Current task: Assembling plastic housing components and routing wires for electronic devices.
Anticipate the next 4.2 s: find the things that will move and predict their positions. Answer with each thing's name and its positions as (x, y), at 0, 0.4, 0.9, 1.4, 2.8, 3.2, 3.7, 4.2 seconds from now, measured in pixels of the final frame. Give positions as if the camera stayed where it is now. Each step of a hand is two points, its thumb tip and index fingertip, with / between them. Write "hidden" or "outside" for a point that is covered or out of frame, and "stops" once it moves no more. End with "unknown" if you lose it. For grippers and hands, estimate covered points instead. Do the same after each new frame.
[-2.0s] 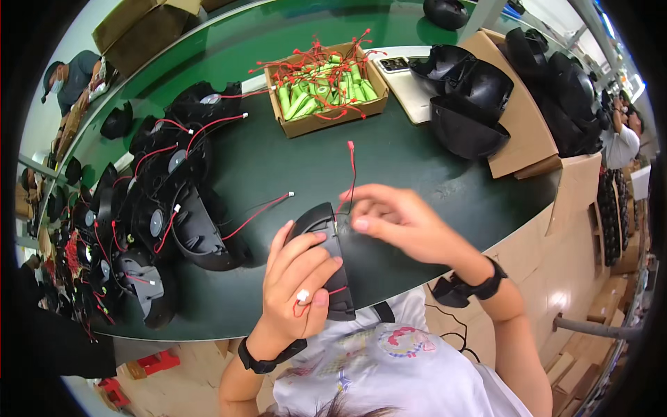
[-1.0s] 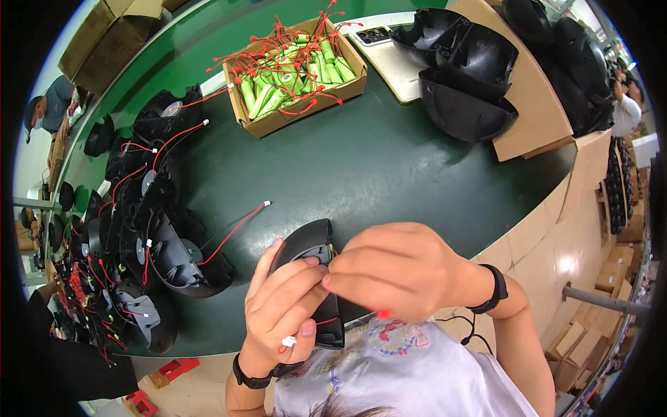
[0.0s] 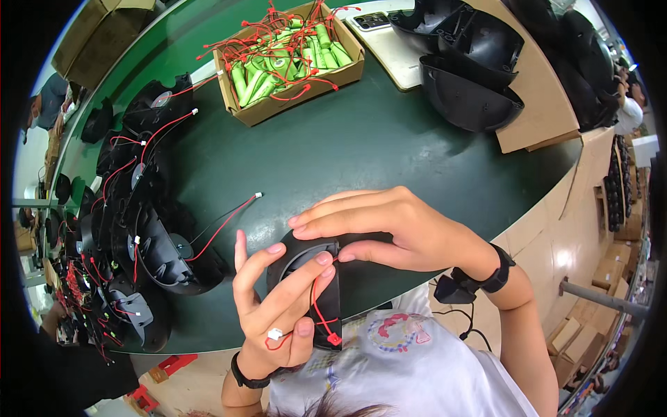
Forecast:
black housing half with red wires: (310, 287) (309, 285) (311, 287) (311, 285) (269, 279) (294, 266) (299, 272) (305, 274)
black plastic half-shell cover: (469, 96) (469, 96) (469, 96) (469, 96) (341, 256) (337, 264) (339, 274) (343, 273)
left hand: (317, 312)/(326, 274) (317, 313)/(333, 275) (313, 315)/(325, 271) (307, 313)/(321, 271) (275, 285)/(287, 248) (288, 288)/(305, 248) (291, 291)/(308, 250) (295, 297)/(310, 260)
right hand: (344, 258)/(302, 231) (344, 259)/(305, 235) (341, 270)/(301, 238) (338, 264)/(307, 228) (349, 194)/(332, 164) (316, 228)/(309, 188) (323, 217)/(309, 195) (326, 225)/(311, 199)

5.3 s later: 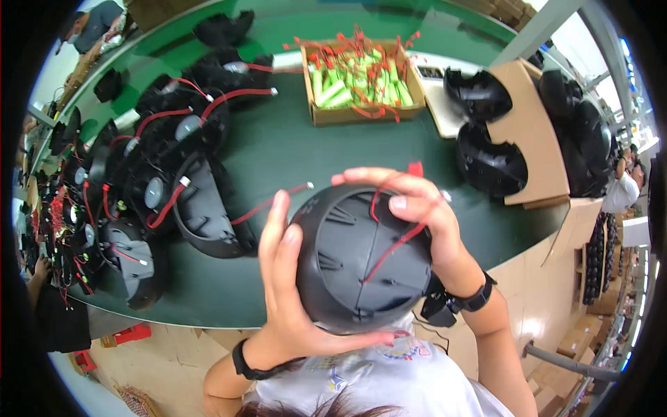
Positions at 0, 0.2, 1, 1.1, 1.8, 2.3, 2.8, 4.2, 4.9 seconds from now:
black housing half with red wires: (336, 255) (337, 88) (326, 12) (321, 13) (364, 1) stops
black plastic half-shell cover: (398, 261) (436, 96) (347, 11) (342, 10) (388, 1) stops
black plastic half-shell cover: (223, 28) (223, 28) (223, 28) (223, 28) (264, 26) (181, 41) (159, 42) (585, 102) (454, 100)
black plastic half-shell cover: (108, 85) (108, 85) (108, 85) (108, 85) (108, 85) (108, 85) (139, 48) (628, 150) (502, 116)
left hand: (390, 336)/(287, 217) (326, 333)/(212, 289) (230, 303)/(227, 306) (229, 301)/(227, 305) (214, 304)/(209, 307) (84, 111)/(100, 114) (181, 237)/(173, 223) (184, 302)/(188, 303) (199, 310)/(198, 315)
right hand: (397, 203)/(349, 178) (428, 11)/(377, 8) outside/(364, 3) outside/(362, 7) (269, 24)/(275, 13) (191, 26)/(184, 30) (166, 57)/(189, 41) (591, 148)/(597, 150) (487, 167)/(492, 145)

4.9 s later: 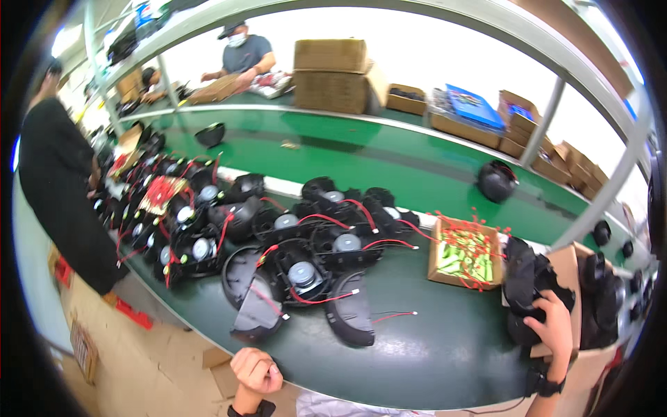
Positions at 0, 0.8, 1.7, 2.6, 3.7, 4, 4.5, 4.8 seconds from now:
black plastic half-shell cover: (520, 273) (529, 282) (520, 288) (514, 294) stops
black plastic half-shell cover: (548, 290) hidden hidden (547, 309) stops
black housing half with speaker and red wires: (198, 253) (201, 252) (315, 375) (437, 359) (451, 359) (451, 356) (463, 352) (458, 354)
left hand: (273, 363)/(268, 365) (224, 281)/(219, 258) outside/(352, 399) (408, 412)/(427, 379) (424, 400)/(423, 381) (423, 391)/(423, 381) (430, 390)/(430, 387) (425, 385)/(425, 385)
right hand: (527, 325)/(536, 309) (544, 315)/(550, 295) (507, 360)/(517, 333) (440, 388)/(436, 384) (433, 388)/(448, 381) (427, 383)/(443, 380) (441, 384)/(446, 379) (468, 349)/(469, 336)

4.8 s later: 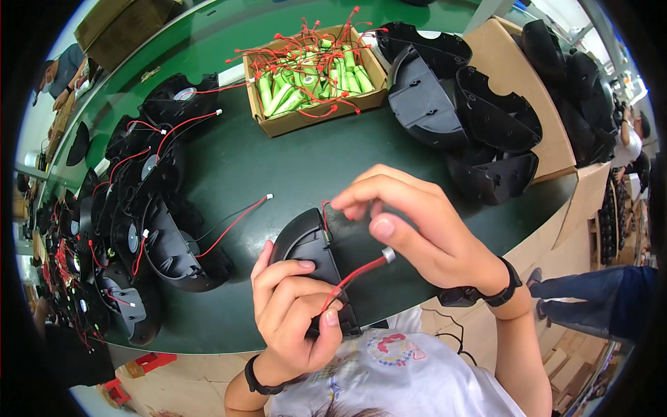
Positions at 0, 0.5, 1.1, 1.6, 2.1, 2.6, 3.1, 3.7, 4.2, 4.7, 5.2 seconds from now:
black housing half with speaker and red wires: (313, 271) (315, 271) (315, 271) (316, 272) (317, 270) (322, 271) (326, 269) (331, 275) (331, 291) (330, 290) (334, 285)
left hand: (332, 306)/(333, 306) (326, 304)/(322, 306) (324, 305)/(319, 309) (324, 310)/(313, 314) (331, 311)/(324, 310) (332, 308)/(331, 307) (341, 309)/(341, 306) (352, 315)/(356, 311) (343, 323)/(344, 316) (338, 321)/(338, 318) (322, 316)/(327, 311)
right hand: (358, 235)/(349, 208) (364, 239)/(352, 218) (356, 265)/(350, 244) (384, 282)/(385, 273) (380, 291)/(376, 292) (359, 260)/(357, 252) (352, 261)/(359, 250) (355, 278)/(360, 263) (362, 271)/(328, 229) (357, 272)/(327, 237) (349, 277)/(344, 231)

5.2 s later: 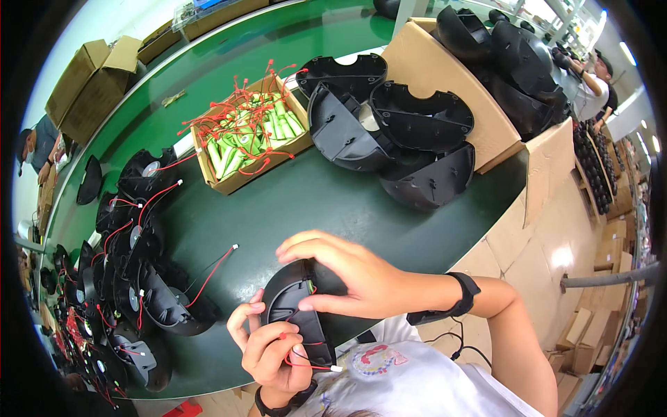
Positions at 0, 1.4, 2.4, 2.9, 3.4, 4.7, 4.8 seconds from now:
black housing half with speaker and red wires: (297, 313) (285, 315) (288, 317) (291, 316) (292, 319) (279, 305) (279, 303)
black plastic half-shell cover: (428, 177) (340, 308) (343, 309) (344, 309) (346, 313) (329, 324) (330, 322)
left hand: (297, 341)/(299, 336) (290, 339)/(294, 330) (296, 346)/(297, 337) (299, 348)/(299, 338) (300, 353)/(302, 344) (356, 366)/(242, 314) (358, 352)/(241, 310)
right hand: (308, 304)/(290, 266) (354, 369)/(314, 261) (363, 364)/(295, 259) (343, 314)/(298, 257) (344, 310)/(296, 262) (325, 297)/(279, 262) (325, 300)/(280, 259)

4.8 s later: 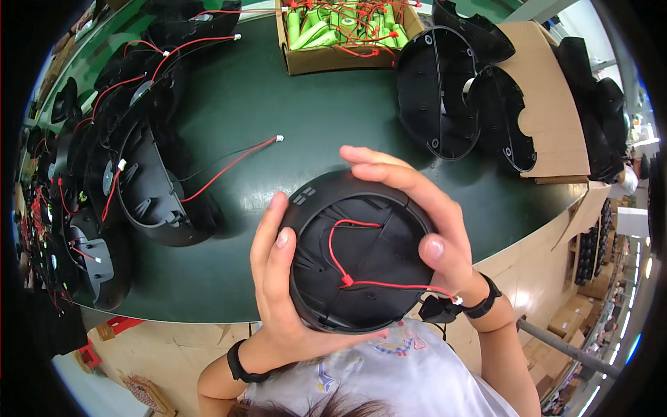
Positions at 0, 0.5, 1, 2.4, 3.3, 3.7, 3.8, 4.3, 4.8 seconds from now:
black housing half with speaker and red wires: (339, 234) (345, 248) (337, 249) (338, 251) (359, 260) (338, 236) (339, 233) (331, 241) (337, 239)
black plastic half-shell cover: (384, 276) (391, 291) (384, 295) (386, 293) (417, 302) (383, 279) (386, 277) (378, 280) (391, 266)
left hand: (393, 320)/(289, 229) (362, 332)/(316, 237) (358, 335)/(327, 223) (359, 333)/(326, 222) (356, 348)/(329, 241) (348, 323)/(324, 204) (349, 323)/(322, 205) (341, 328)/(315, 210) (358, 321)/(288, 226)
right hand: (423, 248)/(359, 174) (410, 187)/(330, 201) (406, 264)/(350, 196) (388, 256)/(398, 237) (465, 299)/(388, 190) (416, 231)/(360, 177) (427, 228)/(362, 174) (494, 207)/(469, 192) (435, 237)/(379, 197)

